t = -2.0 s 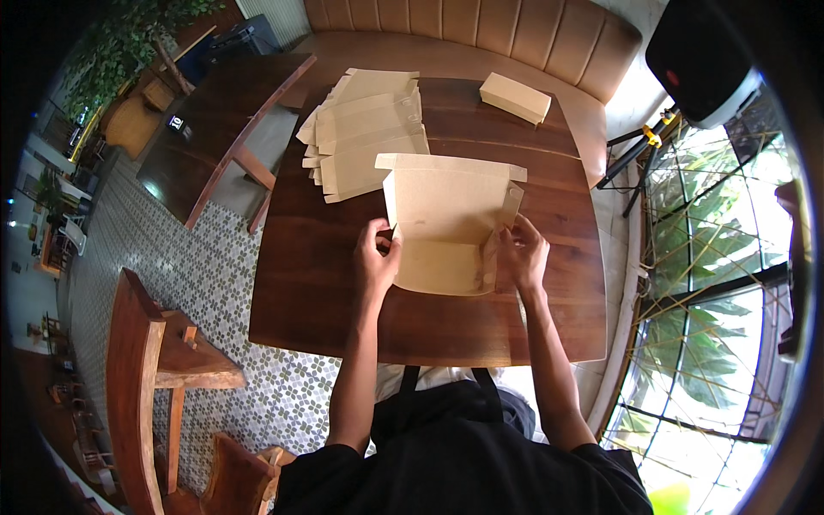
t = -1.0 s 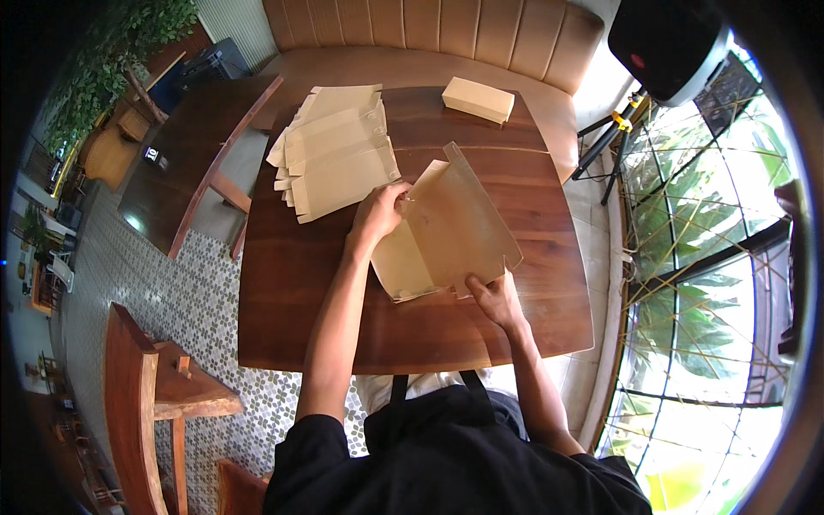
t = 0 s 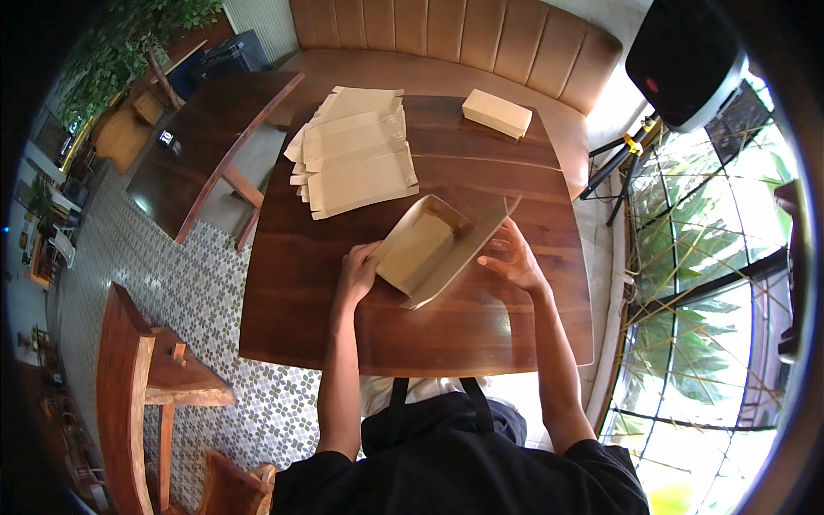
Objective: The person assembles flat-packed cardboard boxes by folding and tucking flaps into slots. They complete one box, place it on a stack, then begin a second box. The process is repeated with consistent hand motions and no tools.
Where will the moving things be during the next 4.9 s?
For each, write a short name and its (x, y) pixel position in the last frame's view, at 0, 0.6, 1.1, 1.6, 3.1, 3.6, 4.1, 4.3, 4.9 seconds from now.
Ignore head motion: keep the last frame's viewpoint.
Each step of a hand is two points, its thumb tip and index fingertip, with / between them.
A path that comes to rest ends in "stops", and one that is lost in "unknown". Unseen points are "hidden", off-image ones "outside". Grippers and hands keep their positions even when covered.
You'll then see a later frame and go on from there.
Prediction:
open cardboard clamshell box: (440, 251) (430, 252) (432, 278) (431, 254) (421, 264) (418, 262) (412, 253) stops
left hand: (373, 254)/(381, 242) (356, 260)/(355, 237) (398, 339)/(403, 342) (423, 314)/(437, 319) (464, 314)/(458, 310) (458, 312)/(456, 308) (460, 299)/(456, 297) stops
right hand: (482, 261)/(496, 212) (480, 261)/(486, 254) (484, 283)/(488, 264) (490, 268)/(486, 258) (476, 296)/(473, 288) (474, 302)/(474, 285) (469, 299)/(470, 281) stops

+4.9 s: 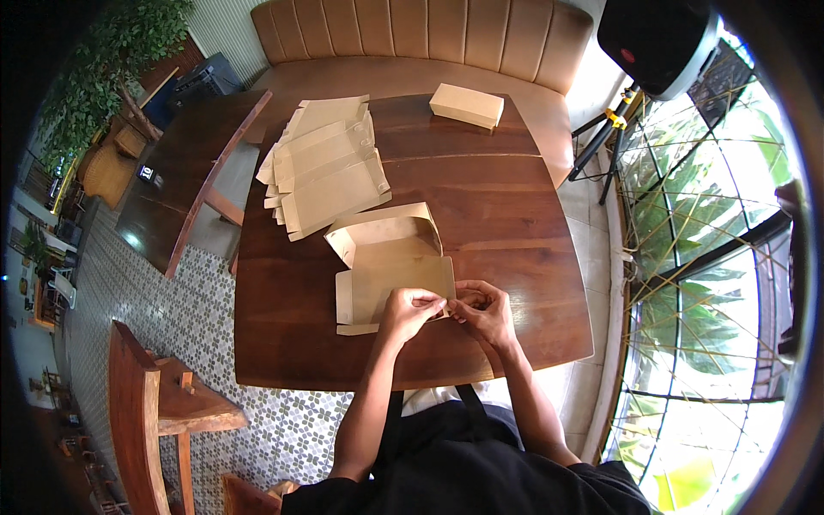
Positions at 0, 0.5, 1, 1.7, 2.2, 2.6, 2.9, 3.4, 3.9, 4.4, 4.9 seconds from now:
left hand: (446, 302)/(443, 301) (444, 301)/(444, 300) (444, 309)/(441, 298) (437, 308)/(434, 290) (440, 296)/(437, 278) (438, 287)/(435, 276) (447, 290)/(430, 278) (436, 309)/(433, 285) (442, 307)/(437, 286) (342, 297)/(349, 306) (356, 300)/(360, 309)
right hand: (452, 302)/(454, 287) (453, 302)/(455, 289) (452, 303)/(457, 290) (449, 304)/(451, 300) (445, 300)/(448, 294) (443, 303)/(449, 292) (449, 310)/(446, 301) (463, 293)/(455, 289) (461, 270)/(460, 265) (401, 316)/(399, 299) (377, 305)/(382, 300)

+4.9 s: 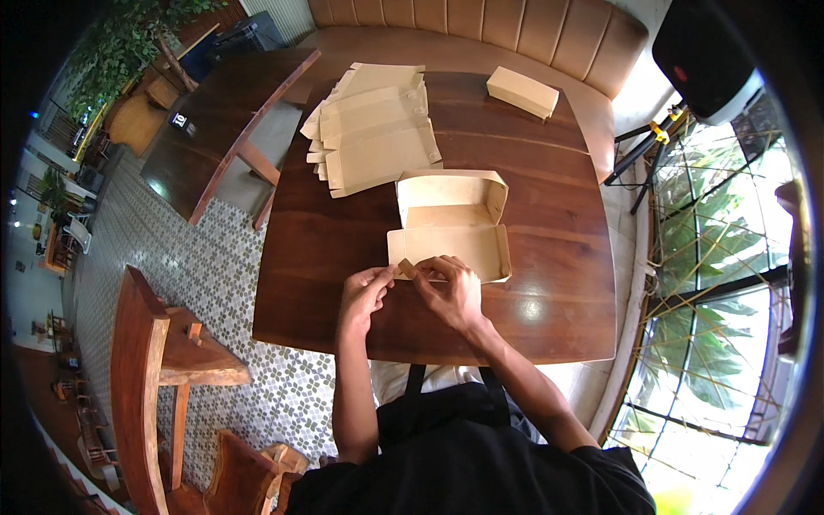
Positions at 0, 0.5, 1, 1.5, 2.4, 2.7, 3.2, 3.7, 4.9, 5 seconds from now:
left hand: (392, 267)/(395, 277) (395, 271)/(401, 276) (406, 267)/(408, 274) (402, 268)/(407, 277) (410, 270)/(414, 276) (407, 273)/(407, 278) stops

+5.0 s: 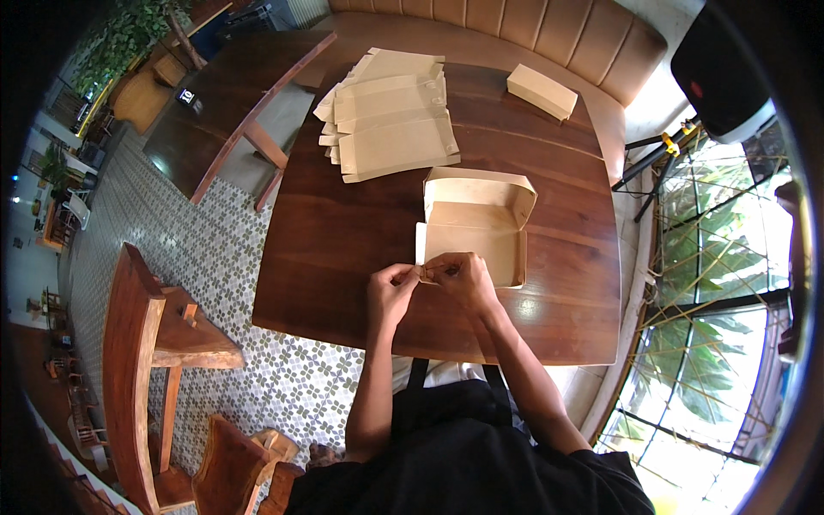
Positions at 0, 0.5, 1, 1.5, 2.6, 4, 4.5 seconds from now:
open cardboard clamshell box: (475, 227) (483, 232) (484, 236) (486, 235) (482, 237) (500, 254) (502, 255)
left hand: (418, 267)/(416, 270) (424, 267)/(419, 267) (425, 268)/(413, 261) (425, 271)/(416, 264) (415, 264)/(410, 257) (427, 235)/(424, 228) (428, 241)/(425, 238)
right hand: (432, 270)/(430, 267) (433, 268)/(434, 267) (432, 269)/(433, 273) (430, 269)/(431, 272) (425, 267)/(428, 271) (441, 234)/(435, 222) (435, 231)/(431, 229)

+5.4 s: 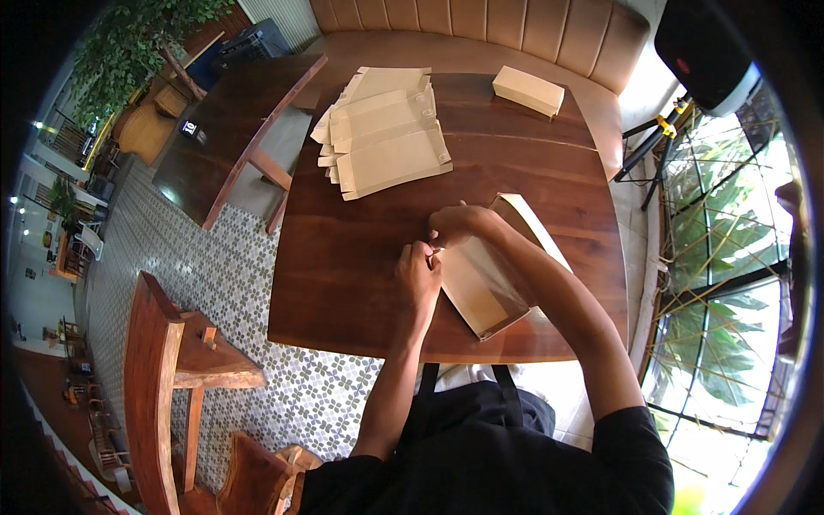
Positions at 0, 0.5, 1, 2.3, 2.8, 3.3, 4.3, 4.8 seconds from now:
open cardboard clamshell box: (500, 265) (499, 267) (502, 270) (502, 267) (492, 250) (498, 249) stops
left hand: (430, 255)/(427, 253) (435, 254)/(434, 252) (435, 254)/(433, 253) (428, 254)/(425, 250) (431, 277)/(423, 277) (429, 271)/(426, 269) (436, 278)/(431, 275) (435, 268)/(432, 266)
right hand: (433, 254)/(435, 245) (442, 253)/(438, 247) (442, 251)/(436, 245) (444, 256)/(445, 252) (438, 276)/(443, 276) (440, 274)/(443, 278) stops

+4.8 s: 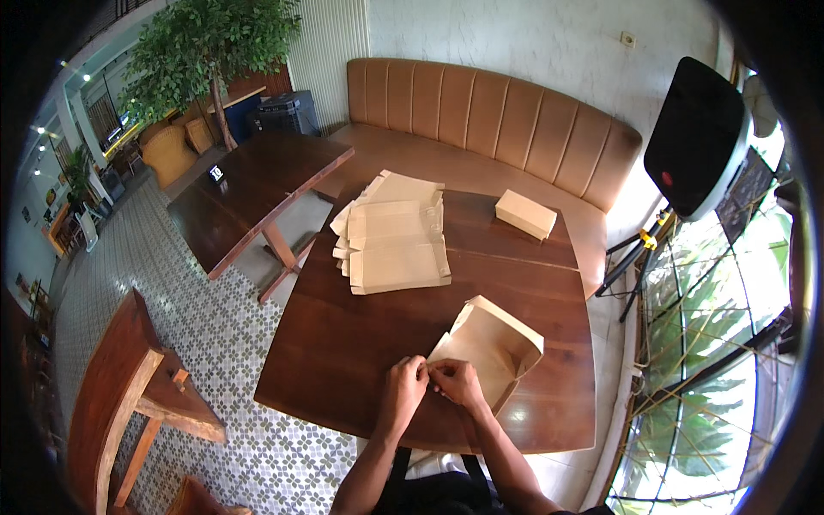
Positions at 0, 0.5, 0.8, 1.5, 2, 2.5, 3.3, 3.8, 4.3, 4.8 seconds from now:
left hand: (424, 366)/(422, 363) (423, 366)/(420, 366) (425, 367)/(420, 363) (436, 361)/(429, 352) (434, 348)/(429, 344) (431, 348)/(429, 343) (432, 345)/(431, 342) (430, 349)/(429, 345) (429, 350)/(425, 347) (432, 348)/(434, 341)
right hand: (431, 369)/(430, 371) (431, 367)/(428, 370) (432, 365)/(429, 368) (449, 351)/(441, 337) (444, 348)/(437, 340) (443, 347)/(437, 338) (444, 354)/(445, 354) (437, 353)/(437, 353) (436, 354)/(436, 355) (456, 353)/(455, 351)

